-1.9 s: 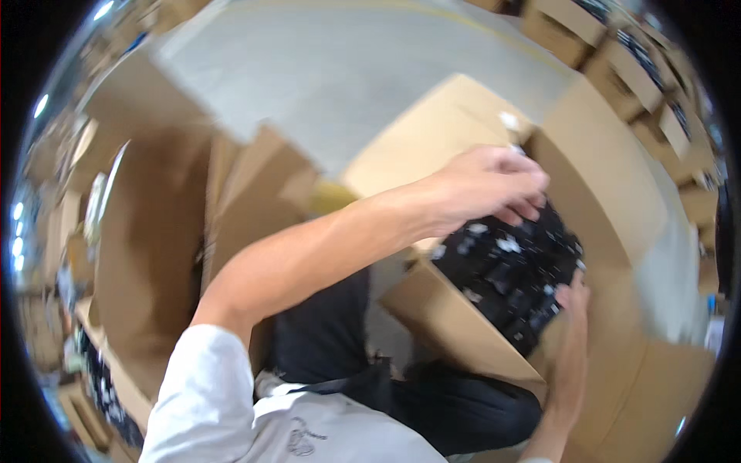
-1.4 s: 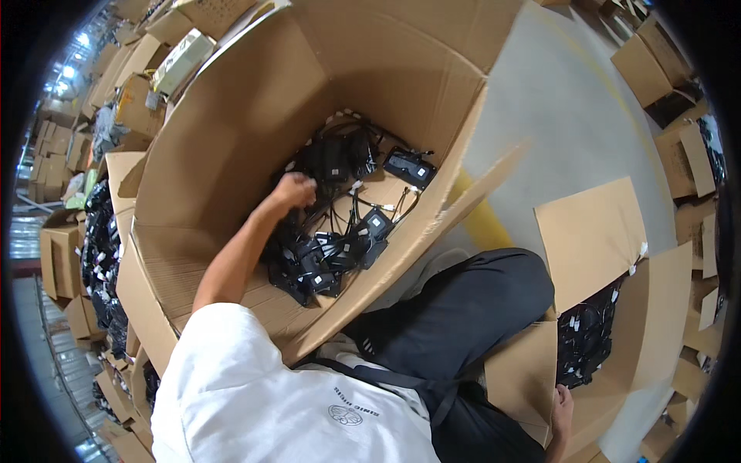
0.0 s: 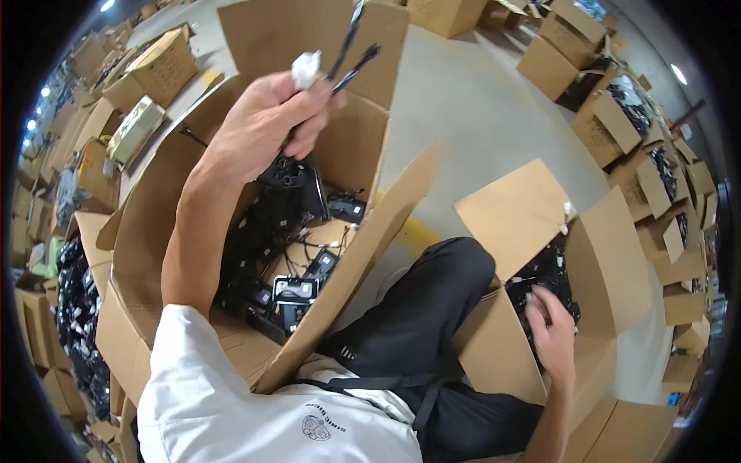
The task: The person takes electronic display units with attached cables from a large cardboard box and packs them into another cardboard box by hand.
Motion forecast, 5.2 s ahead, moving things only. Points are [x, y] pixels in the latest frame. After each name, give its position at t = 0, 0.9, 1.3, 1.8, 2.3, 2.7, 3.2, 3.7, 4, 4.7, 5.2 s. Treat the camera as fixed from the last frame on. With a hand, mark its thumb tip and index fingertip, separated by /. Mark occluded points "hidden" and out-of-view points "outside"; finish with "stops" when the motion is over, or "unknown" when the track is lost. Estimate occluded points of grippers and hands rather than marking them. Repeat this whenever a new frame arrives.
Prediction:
pair of black display units with cables: [296, 188] [628, 320] [615, 349] [566, 339] [535, 318] [558, 367] [585, 345] [574, 347] [572, 342] stops
left hand: [330, 89]/[337, 111] [542, 233]/[538, 238] [567, 333]/[591, 312] [558, 302]/[570, 314] [532, 346]/[541, 319] [576, 313]/[569, 334] [602, 243]/[606, 273] [604, 256]/[599, 281] [602, 269]/[594, 285] [609, 281]/[603, 285] [314, 130]/[328, 139]
right hand: [532, 310]/[537, 294] [680, 336]/[666, 322] [675, 357]/[659, 346] [612, 332]/[595, 328] [539, 367]/[539, 363] [570, 387]/[583, 365] [588, 349]/[580, 351] [575, 351]/[565, 354] [571, 344]/[565, 351] [568, 349]/[558, 349] [548, 363]/[543, 370]

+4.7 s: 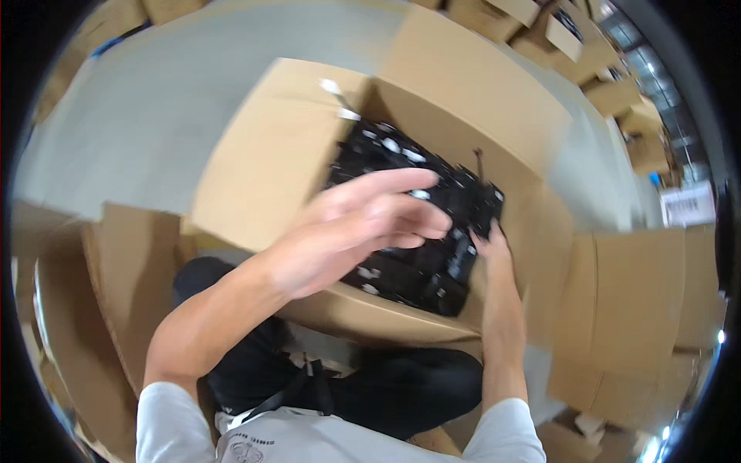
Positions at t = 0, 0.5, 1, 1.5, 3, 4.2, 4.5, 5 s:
black display unit with cables: hidden [146, 346] [215, 307] [218, 304] [197, 329] [477, 171] [443, 184] [465, 192]
black display unit with cables: hidden hidden [225, 335] [226, 331] [140, 299] [138, 143] [372, 212] [446, 200]
left hand: [385, 195]/[423, 176] [69, 279]/[80, 271] [204, 321]/[198, 324] [219, 318]/[206, 312] [127, 261]/[141, 244] [158, 145]/[155, 81] [357, 194]/[367, 174] [463, 185]/[450, 155]
right hand: [491, 217]/[480, 221] [470, 255]/[470, 264] [477, 277]/[479, 280] [473, 278]/[474, 281] [147, 268]/[160, 230] [518, 193]/[502, 195] [510, 212]/[498, 205] [535, 205]/[504, 192]

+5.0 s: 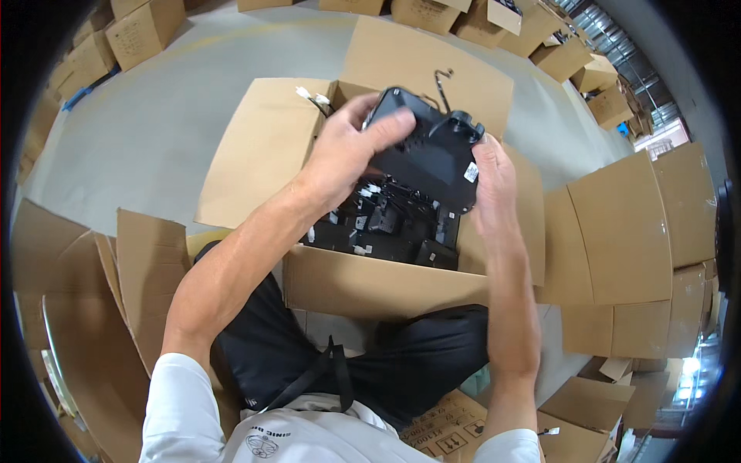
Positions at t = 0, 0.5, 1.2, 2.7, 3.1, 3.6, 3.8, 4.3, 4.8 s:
black display unit with cables: [426, 148] [452, 197] [450, 224] hidden hidden hidden hidden [456, 220] [456, 220]
black display unit with cables: [405, 145] [438, 203] [440, 227] hidden hidden hidden hidden hidden hidden
black display unit with cables: hidden hidden hidden [223, 359] [212, 364] [64, 294] hidden [115, 192] [285, 191]
black display unit with cables: hidden hidden hidden hidden hidden [111, 368] [56, 344] [290, 213] [367, 202]
left hand: [409, 119]/[400, 110] [452, 201]/[450, 196] [455, 232]/[434, 232] [223, 363]/[209, 362] [204, 356]/[208, 363] [42, 304]/[60, 296] unknown
right hand: [478, 131]/[454, 133] [526, 165]/[497, 164] [502, 215]/[520, 209] [374, 261]/[374, 248] [373, 260]/[373, 245] [241, 284]/[229, 242] [150, 320]/[145, 291] [270, 261]/[270, 225] [338, 252]/[336, 233]

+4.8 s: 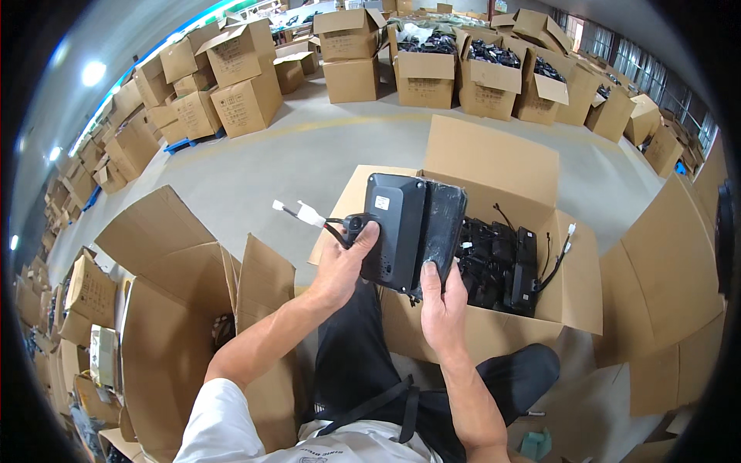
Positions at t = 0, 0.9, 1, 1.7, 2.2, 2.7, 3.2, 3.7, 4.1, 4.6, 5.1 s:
black display unit with cables: [391, 231] [444, 270] [446, 276] [490, 251] [497, 275] [488, 269] [479, 285] [471, 272] stops
black display unit with cables: [441, 237] [449, 258] [450, 266] [481, 258] [492, 283] [487, 279] hidden hidden hidden hidden hidden
left hand: [371, 223]/[380, 227] [422, 236]/[410, 205] [433, 246]/[417, 219] [486, 252]/[478, 253] [493, 296]/[481, 289] [480, 275]/[477, 263] [186, 315]/[191, 320] [247, 361]/[237, 365] [264, 331]/[234, 329] [252, 346]/[241, 334] [267, 356]/[258, 355]
right hand: [422, 266]/[422, 260] [479, 270]/[470, 266] [478, 273]/[472, 271] [541, 247]/[542, 248] [500, 283]/[501, 267] [494, 308]/[494, 271] [497, 288]/[501, 279] [505, 297]/[511, 297] [507, 299]/[513, 298] [507, 300]/[510, 295] [515, 303]/[518, 301]

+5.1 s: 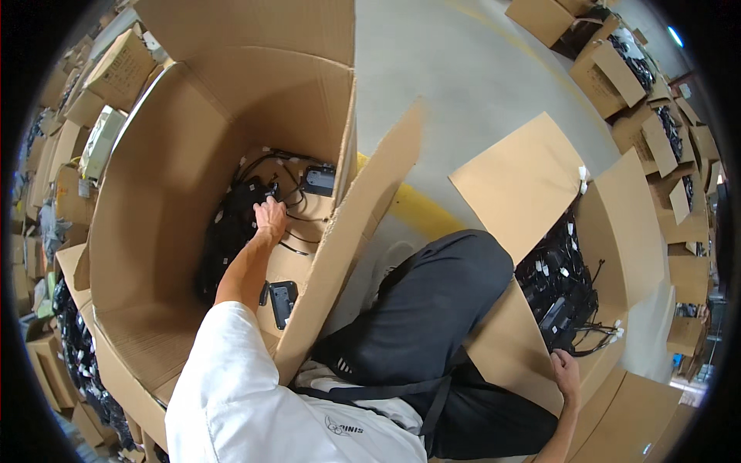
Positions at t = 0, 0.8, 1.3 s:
black display unit with cables: [557, 321] [549, 314] [615, 394]
pair of black display units with cables: [262, 197] [258, 179] hidden
left hand: [290, 217]/[279, 211] [219, 121]/[227, 157] [667, 99]/[599, 210]
right hand: [553, 355]/[554, 352] [551, 334]/[551, 325] [589, 280]/[525, 211]

